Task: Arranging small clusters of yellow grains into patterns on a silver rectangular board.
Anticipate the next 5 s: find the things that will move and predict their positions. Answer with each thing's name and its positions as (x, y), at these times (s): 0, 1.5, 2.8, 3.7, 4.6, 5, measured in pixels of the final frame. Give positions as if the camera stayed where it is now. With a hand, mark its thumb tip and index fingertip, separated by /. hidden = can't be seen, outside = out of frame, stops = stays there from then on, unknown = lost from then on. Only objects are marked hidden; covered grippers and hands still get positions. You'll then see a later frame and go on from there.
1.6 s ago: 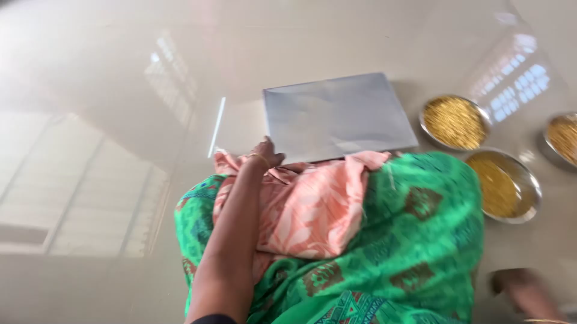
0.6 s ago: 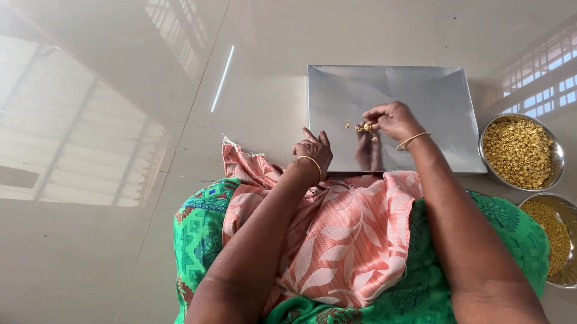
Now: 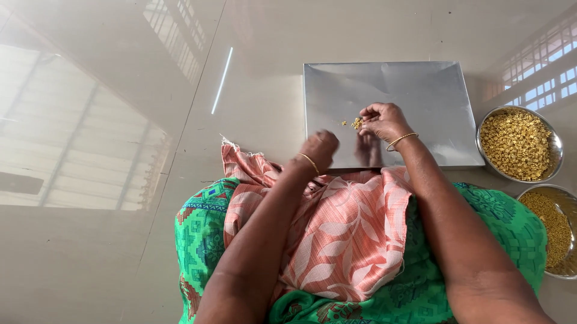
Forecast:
small cluster of yellow grains: (356, 123) (332, 127) (325, 138) (331, 137) (318, 150) (318, 150)
left hand: (321, 148)/(324, 138) (282, 139)/(268, 112) (315, 185)/(316, 168) (311, 176)/(309, 147) (303, 182)/(297, 150) (309, 179)/(299, 147)
right hand: (363, 126)/(361, 117) (341, 126)/(328, 124) (320, 146)/(316, 144) (339, 137)/(328, 130) (489, 109)/(501, 103) (510, 119)/(521, 113)

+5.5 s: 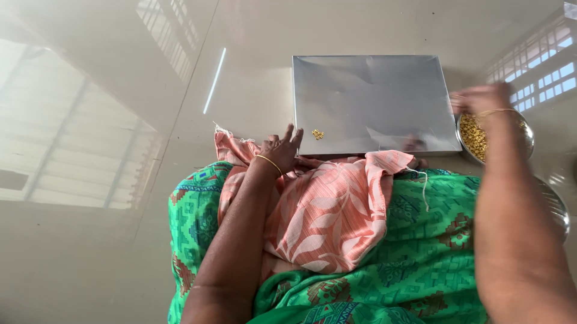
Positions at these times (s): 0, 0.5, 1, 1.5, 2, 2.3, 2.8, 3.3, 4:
left hand: (296, 160)/(299, 128) (298, 161)/(303, 131) (293, 153)/(293, 127) (295, 159)/(287, 133) (295, 159)/(285, 133) (295, 159)/(286, 135) (293, 158)/(284, 136) (295, 160)/(285, 140) (295, 164)/(285, 147)
right hand: (458, 100)/(456, 96) (338, 135)/(327, 131) (337, 127)/(327, 121) (319, 136)/(305, 132) (333, 121)/(325, 112) (333, 135)/(321, 127) (459, 95)/(463, 90) (484, 131)/(504, 122) (498, 119)/(506, 120)

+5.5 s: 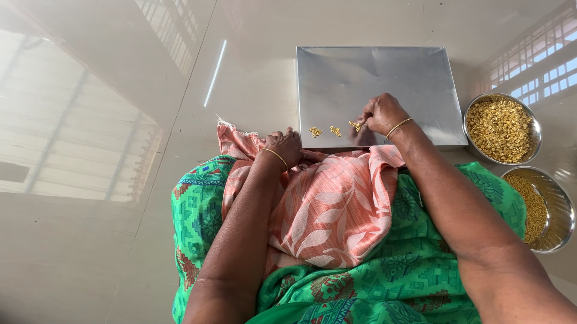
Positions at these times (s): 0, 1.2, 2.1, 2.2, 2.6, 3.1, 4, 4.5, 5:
small cluster of yellow grains: hidden hidden hidden hidden hidden (463, 66) (327, 109) stops
right hand: (367, 121)/(363, 117) (365, 121)/(365, 112) (473, 88)/(480, 79) (491, 110)/(506, 102) (502, 130)/(515, 125) (461, 69)/(461, 64) (332, 103)/(327, 97) (321, 104)/(315, 102) (312, 108)/(310, 106)

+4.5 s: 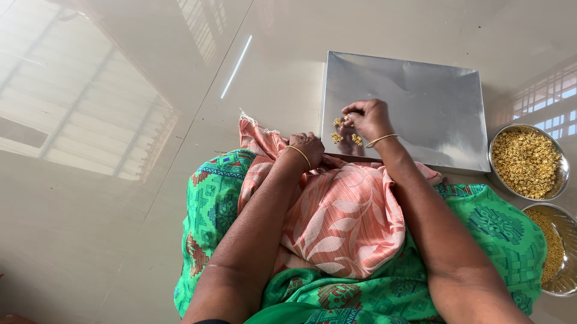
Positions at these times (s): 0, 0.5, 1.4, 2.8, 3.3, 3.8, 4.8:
right hand: (349, 114)/(343, 111) (340, 116)/(338, 114) (384, 119)/(378, 110) (379, 114)/(375, 113) (393, 123)/(390, 115) (367, 121)/(354, 116) (373, 128)/(367, 119)

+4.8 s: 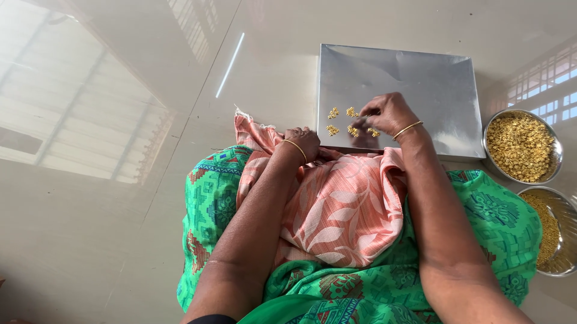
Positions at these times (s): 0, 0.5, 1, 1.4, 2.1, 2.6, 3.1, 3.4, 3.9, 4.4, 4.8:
right hand: (369, 119)/(362, 110) (358, 136)/(344, 133) (374, 129)/(366, 124) (368, 117)/(361, 112) (352, 123)/(341, 123) (340, 114)/(328, 106) (379, 105)/(370, 101) (370, 116)/(361, 112) (351, 128)/(357, 118) (379, 106)/(376, 98) (400, 114)/(399, 109)

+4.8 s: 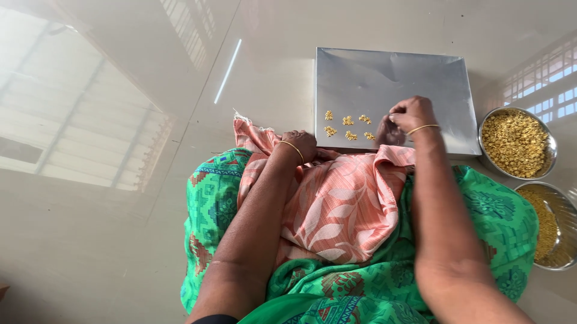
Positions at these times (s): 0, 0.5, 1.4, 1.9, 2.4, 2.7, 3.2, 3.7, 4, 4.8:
small cluster of yellow grains: hidden hidden (439, 105) (395, 116) (396, 117) (395, 117) (379, 113) (375, 117) stops
small cluster of yellow grains: hidden hidden hidden hidden hidden hidden hidden hidden (400, 118) (383, 131)
right hand: (395, 115)/(394, 110) (491, 136)/(501, 127) (443, 97)/(438, 94) (402, 104)/(400, 102) (412, 105)/(411, 102) (405, 111)/(402, 110) (384, 111)/(380, 108) (379, 110)/(376, 109) (399, 116)/(394, 114) (385, 127)/(379, 122)

